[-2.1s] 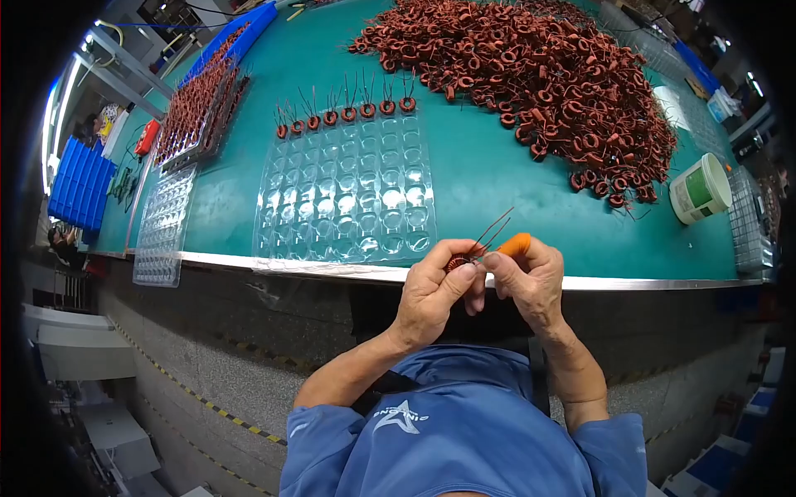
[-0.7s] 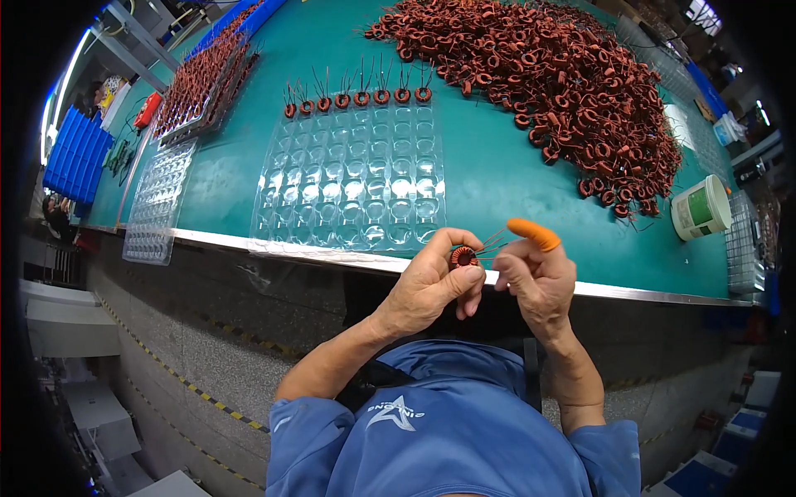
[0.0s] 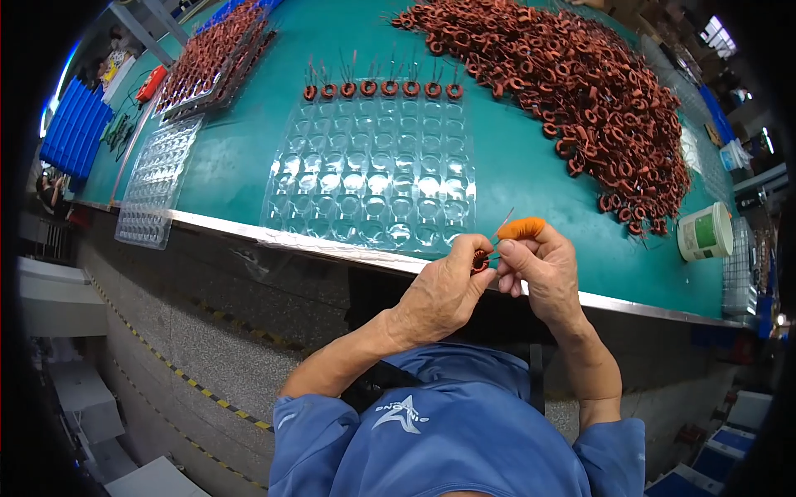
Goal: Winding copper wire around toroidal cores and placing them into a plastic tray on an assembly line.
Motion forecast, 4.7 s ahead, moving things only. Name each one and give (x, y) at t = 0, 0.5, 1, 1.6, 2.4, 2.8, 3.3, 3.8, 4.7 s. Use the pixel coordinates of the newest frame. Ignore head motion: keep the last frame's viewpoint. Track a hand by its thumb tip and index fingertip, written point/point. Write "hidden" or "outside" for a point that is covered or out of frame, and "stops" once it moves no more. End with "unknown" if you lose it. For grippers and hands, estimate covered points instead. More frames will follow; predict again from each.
copper-wound toroidal coil: (479, 261) (465, 107) (458, 104) stops
copper-wound toroidal coil: hidden hidden hidden hidden (625, 234) (532, 233) (528, 257) (504, 246) (497, 246)
left hand: (490, 273)/(482, 245) (452, 224)/(449, 189) (454, 221)/(450, 196) (420, 207)/(419, 182) (481, 240)/(487, 210) (541, 235)/(550, 226) (531, 251)/(543, 255) (518, 244)/(520, 245) (508, 259)/(511, 239)
right hand: (507, 240)/(503, 243) (483, 93)/(480, 95) (468, 83)/(472, 69) (642, 236)/(647, 227) (654, 237)/(654, 234) (578, 245)/(580, 221) (560, 246)/(566, 238) (553, 253)/(556, 244) (537, 244)/(523, 242)

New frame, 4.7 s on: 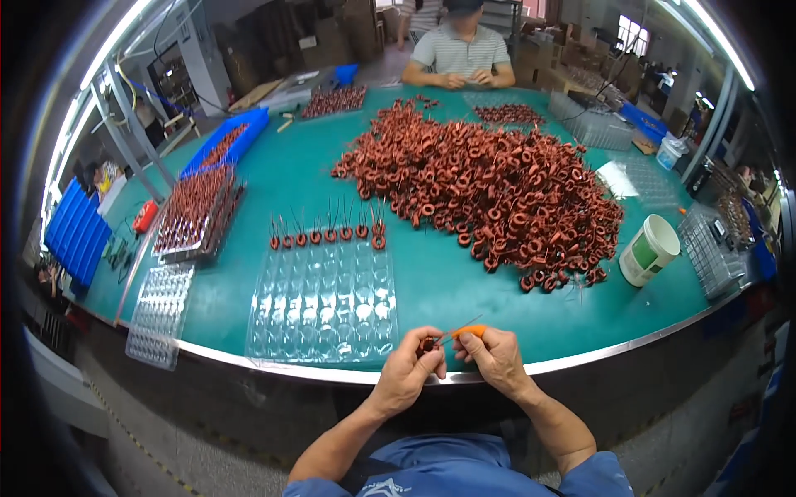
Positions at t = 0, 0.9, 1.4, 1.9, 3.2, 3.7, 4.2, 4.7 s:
left hand: (438, 352)/(440, 336) (427, 350)/(440, 349) (447, 352)/(453, 344) (428, 342)/(421, 332) (429, 365)/(421, 343) (421, 343)/(428, 328) (420, 345)/(430, 347) (415, 335)/(423, 327)
right hand: (463, 334)/(455, 335) (463, 331)/(459, 330) (481, 318)/(466, 327) (446, 332)/(438, 339) (443, 335)/(442, 348) (433, 334)/(433, 327) (432, 347)/(426, 335) (443, 328)/(442, 318)

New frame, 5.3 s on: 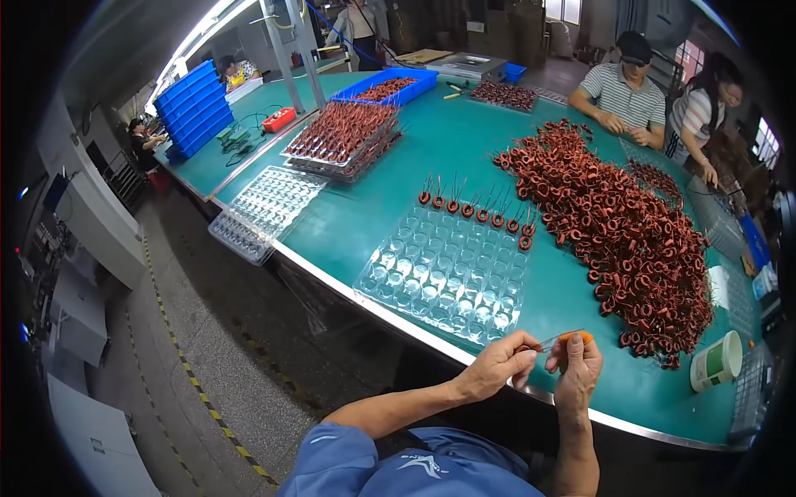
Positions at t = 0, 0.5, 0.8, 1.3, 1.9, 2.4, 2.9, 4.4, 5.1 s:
copper-wound toroidal coil: (527, 350) (521, 347) (516, 344) (523, 237) (516, 239) stops
left hand: (534, 354)/(540, 351) (531, 366)/(536, 363) (523, 351)/(528, 338) (491, 322)/(495, 301) (484, 328)/(489, 314) (486, 325)/(491, 313) (505, 329)/(516, 314) (543, 365)/(549, 346) (542, 347)/(542, 344)
right hand: (578, 336)/(566, 332) (574, 338)/(562, 342) (537, 348)/(545, 333) (541, 234)/(541, 231) (518, 241)/(526, 220) (636, 332)/(647, 318) (656, 312)/(652, 307) (558, 344)/(555, 344) (567, 347)/(557, 349)

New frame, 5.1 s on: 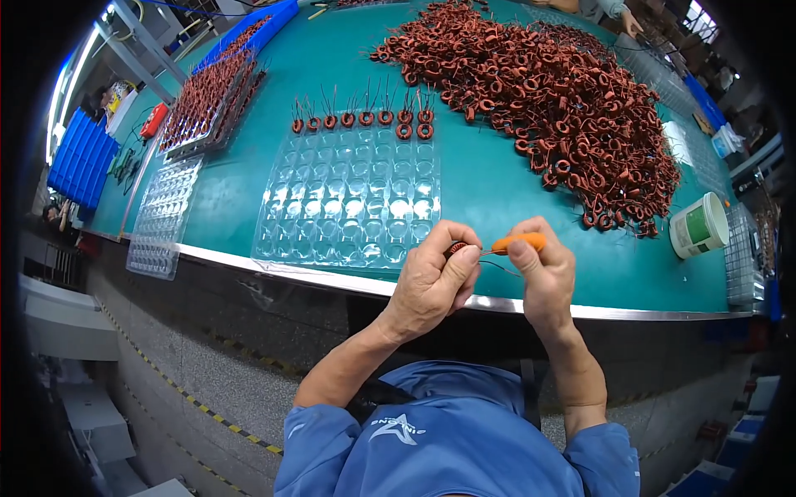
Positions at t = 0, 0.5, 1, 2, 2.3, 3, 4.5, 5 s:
copper-wound toroidal coil: (456, 251) (446, 245) (454, 241) (468, 263) (456, 263) (472, 266) stops
left hand: (476, 252)/(477, 246) (460, 238)/(468, 234) (467, 252)/(468, 225) (465, 257)/(474, 256) (472, 270)/(476, 257) (478, 276)/(480, 254) (482, 268)/(486, 249) (469, 267)/(479, 270)
right hand: (510, 243)/(500, 247) (506, 226)/(484, 236) (494, 245)/(477, 248) (509, 251)/(501, 253) (502, 254)/(498, 253) (501, 246)/(491, 264) (489, 259)/(491, 252) (488, 266)/(499, 241)

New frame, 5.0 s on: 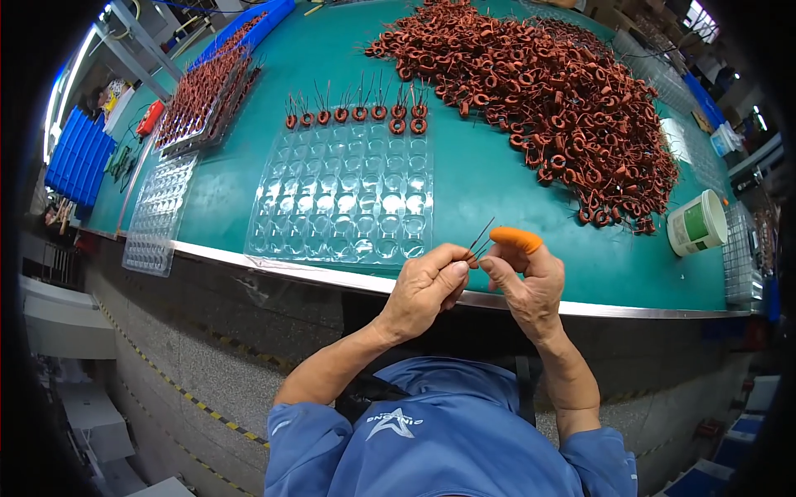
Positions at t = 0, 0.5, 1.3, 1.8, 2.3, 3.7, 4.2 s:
copper-wound toroidal coil: (469, 262) (455, 220) (378, 125) stops
left hand: (462, 262)/(473, 264) (433, 240)/(432, 217) (406, 233)/(409, 218) (407, 234)/(411, 222) (407, 232)/(411, 220) (460, 212)/(470, 216) (445, 209)/(456, 217)
right hand: (482, 261)/(494, 235) (473, 202)/(475, 190) (434, 95)/(433, 70) (589, 212)/(591, 186) (582, 203)/(570, 184) (496, 239)/(501, 227) (497, 203)/(483, 200)

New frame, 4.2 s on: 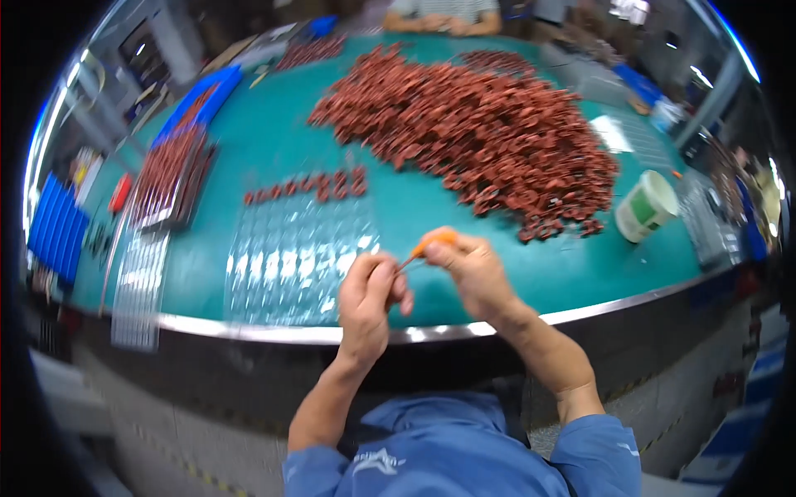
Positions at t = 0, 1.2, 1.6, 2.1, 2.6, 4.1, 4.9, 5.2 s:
copper-wound toroidal coil: (391, 275) (382, 295) (386, 302) (375, 297) (401, 311) (382, 303) (392, 295) (382, 305)
left hand: (383, 264)/(395, 268) (388, 300)/(394, 285) (390, 301)/(402, 294) (385, 297)/(394, 289) (407, 323)/(404, 299) (388, 301)/(392, 294) (389, 297)/(404, 294) (392, 299)/(394, 284)
right hand: (428, 248)/(416, 248) (443, 252)/(424, 271) (434, 264)/(424, 277) (444, 267)/(440, 268) (420, 285)/(420, 301) (414, 290)/(412, 282) (431, 279)/(425, 283) (428, 285)/(429, 265)

